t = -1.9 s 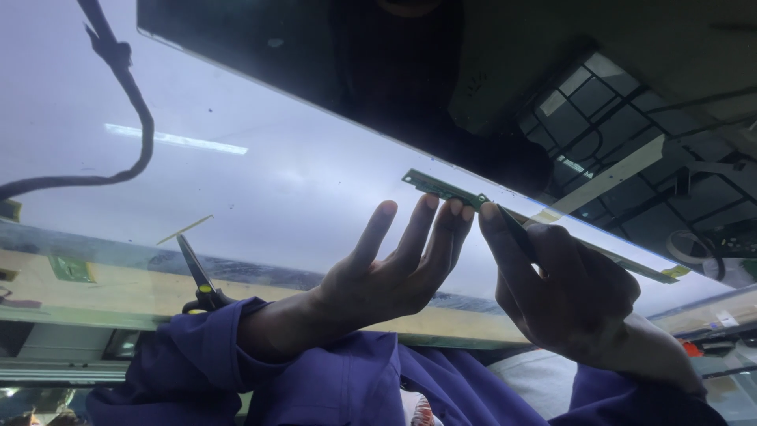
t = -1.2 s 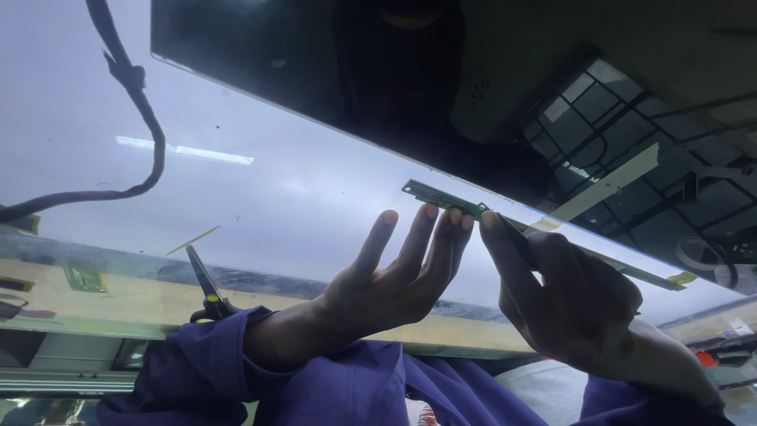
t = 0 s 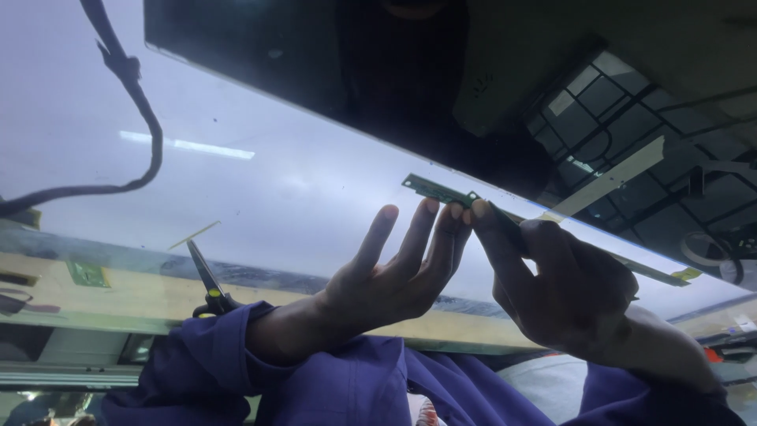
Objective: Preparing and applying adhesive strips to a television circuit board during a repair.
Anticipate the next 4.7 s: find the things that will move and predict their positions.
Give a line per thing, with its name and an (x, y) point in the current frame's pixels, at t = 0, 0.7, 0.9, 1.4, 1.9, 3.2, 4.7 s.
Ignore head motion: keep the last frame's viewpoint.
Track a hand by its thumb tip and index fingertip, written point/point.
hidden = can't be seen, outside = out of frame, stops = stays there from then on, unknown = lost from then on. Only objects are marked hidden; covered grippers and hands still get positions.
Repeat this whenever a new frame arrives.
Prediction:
short narrow green circuit strip: (512, 232) (509, 230) (511, 233) (510, 232) (509, 231) (499, 224) (495, 224)
left hand: (452, 241)/(465, 211) (449, 246)/(466, 210) (448, 248)/(466, 211) (450, 247)/(466, 211) (449, 248)/(466, 211) (445, 256)/(463, 213) (444, 257)/(461, 214)
right hand: (486, 220)/(482, 199) (481, 220)/(478, 199) (493, 223)/(478, 201) (481, 219)/(476, 198) (480, 217)/(474, 201) (469, 214)/(466, 196) (464, 213)/(460, 193)

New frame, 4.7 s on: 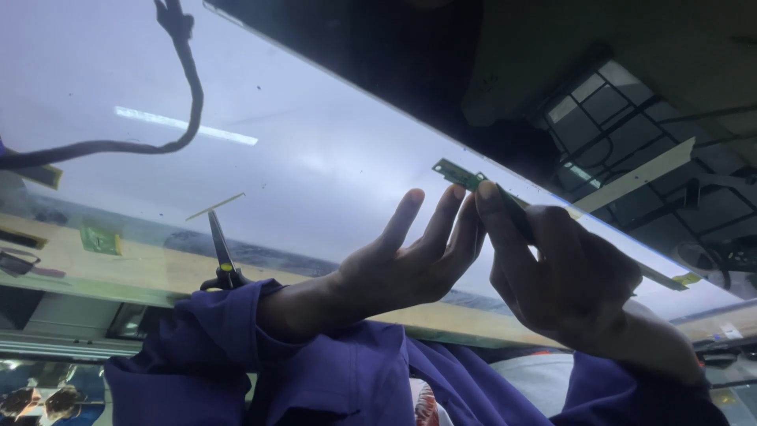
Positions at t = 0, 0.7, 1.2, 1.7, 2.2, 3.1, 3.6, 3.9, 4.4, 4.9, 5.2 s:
short narrow green circuit strip: (519, 218) (526, 225) (523, 223) (520, 223) (534, 228) (523, 228) (523, 225) (541, 230) (557, 242) stops
left hand: (465, 250)/(483, 208) (468, 244)/(487, 209) (468, 244)/(484, 207) (467, 243)/(482, 208) (469, 233)/(484, 206) (464, 239)/(483, 210) (468, 246)/(485, 213) (461, 238)/(488, 211) (468, 239)/(489, 210) (471, 225)/(488, 210) (470, 226)/(488, 210)
right hand: (488, 206)/(487, 186) (497, 206)/(496, 191) (492, 200)/(491, 183) (493, 202)/(486, 186) (492, 211)/(501, 190) (491, 205)/(502, 194) (489, 207)/(499, 192) (524, 213)/(510, 194) (555, 227)/(528, 214) (561, 237)/(528, 205) (561, 228)/(528, 205)

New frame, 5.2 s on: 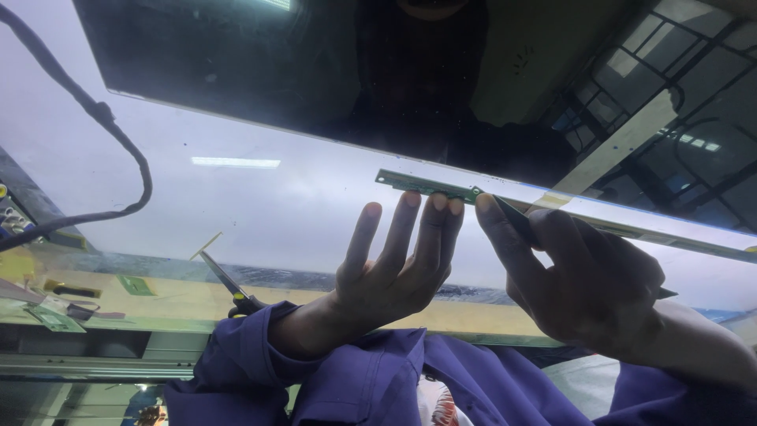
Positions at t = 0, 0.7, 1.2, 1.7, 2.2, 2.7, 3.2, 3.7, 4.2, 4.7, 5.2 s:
short narrow green circuit strip: (520, 225) (511, 224) (499, 224) (493, 224) (493, 221) (492, 222) (487, 224) (481, 218) (478, 220) (478, 221) (472, 221)
left hand: (448, 222)/(454, 205) (448, 223)/(455, 205) (444, 225)/(454, 204) (443, 227)/(452, 204) (441, 225)/(452, 202) (441, 233)/(452, 204) (439, 230)/(450, 204) (437, 238)/(449, 206) (439, 242)/(451, 206) stops
right hand: (525, 214)/(482, 195) (519, 237)/(476, 196) (483, 220)/(464, 192) (490, 217)/(457, 193) (479, 218)/(458, 191) (477, 216)/(451, 192) (469, 216)/(447, 195) (454, 202)/(436, 191) (447, 196)/(433, 189) (447, 197)/(433, 188) (438, 195)/(431, 188)

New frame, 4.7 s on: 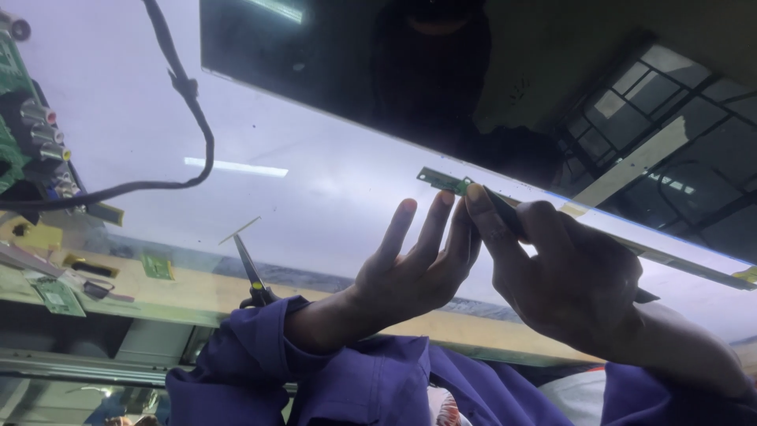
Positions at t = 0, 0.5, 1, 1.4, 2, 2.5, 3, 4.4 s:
short narrow green circuit strip: (510, 215) (506, 214) (559, 223) (554, 230) (553, 227) (552, 226) (550, 224) (512, 209)
right hand: (479, 194)/(473, 182) (473, 190)/(472, 181) (563, 223)/(519, 187) (558, 217)/(523, 208) (556, 219)/(522, 202) (555, 221)/(519, 201) (558, 229)/(520, 199) (485, 192)/(481, 179)

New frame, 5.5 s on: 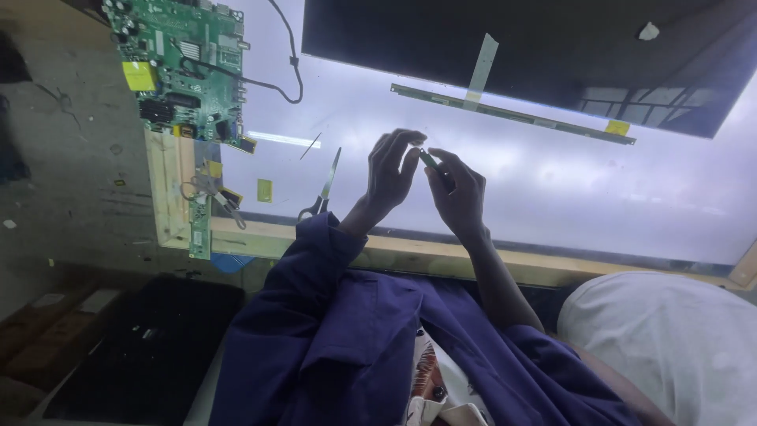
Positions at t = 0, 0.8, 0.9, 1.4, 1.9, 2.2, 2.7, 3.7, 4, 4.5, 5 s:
short narrow green circuit strip: (441, 174) (456, 203) (462, 206) (466, 213) (446, 234) (450, 240) (548, 235) (627, 242) stops
black-handled scissors with yellow pivot: (324, 196) (320, 205) (323, 204) (289, 181) (251, 149) (255, 164) stops
small white wad: (648, 32) hidden hidden hidden hidden hidden hidden hidden hidden (647, 164) (523, 271)
left hand: (421, 148)/(425, 140) (332, 234)/(315, 227) (332, 232)/(310, 221) (295, 196)/(281, 205) (278, 162)/(268, 165) (337, 175)/(327, 144) (325, 162)/(277, 119) (369, 175)/(364, 143) (372, 166)/(365, 131) (450, 182)/(463, 164) (521, 276)/(520, 261)
right hand: (430, 167)/(429, 150) (450, 208)/(452, 201) (455, 209)/(456, 201) (463, 224)/(464, 221) (441, 238)/(441, 234) (444, 244)/(444, 241) (550, 238)/(558, 234) unknown

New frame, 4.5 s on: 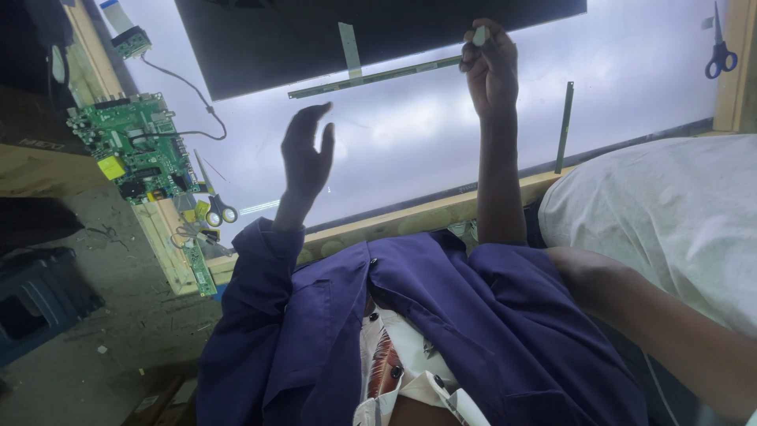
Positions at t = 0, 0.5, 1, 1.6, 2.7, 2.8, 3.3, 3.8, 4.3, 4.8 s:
small white wad: (480, 37) (387, 154) (381, 183) (384, 195) (516, 86) (527, 77) (584, 83) hidden hidden hidden
left hand: (327, 124)/(327, 105) (388, 162)/(380, 150) (375, 187)/(377, 181) (383, 197)/(381, 192) (298, 93)/(272, 64) (299, 95)/(271, 64) (298, 95)/(271, 65) (289, 98)/(264, 70) (295, 101)/(267, 71) (302, 102)/(294, 79)
right hand: (480, 33)/(478, 24) (399, 148)/(391, 142) (390, 184)/(384, 173) (388, 199)/(387, 190) (510, 57)/(507, 49) (532, 79)/(529, 71) (588, 86)/(582, 86) (502, 36)/(504, 20) (508, 39)/(503, 27) (500, 50)/(499, 36)

